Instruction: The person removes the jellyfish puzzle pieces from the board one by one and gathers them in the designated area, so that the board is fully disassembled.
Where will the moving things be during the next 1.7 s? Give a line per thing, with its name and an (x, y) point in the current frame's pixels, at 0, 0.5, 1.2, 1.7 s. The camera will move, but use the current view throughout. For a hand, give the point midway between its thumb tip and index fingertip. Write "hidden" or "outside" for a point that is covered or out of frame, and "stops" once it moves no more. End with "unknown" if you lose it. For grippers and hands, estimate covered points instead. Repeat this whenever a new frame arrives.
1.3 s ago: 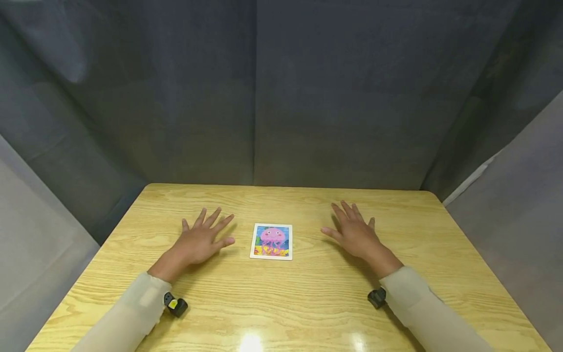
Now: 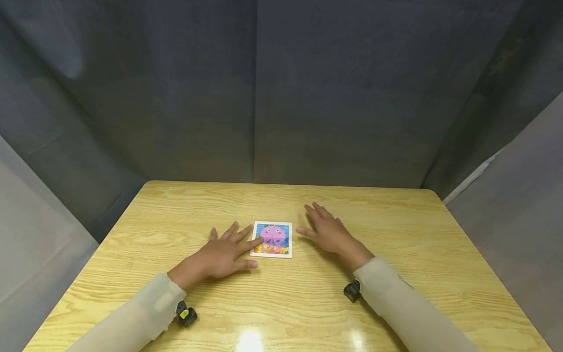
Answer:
right hand: (309, 216) (299, 218) (283, 220) (275, 222)

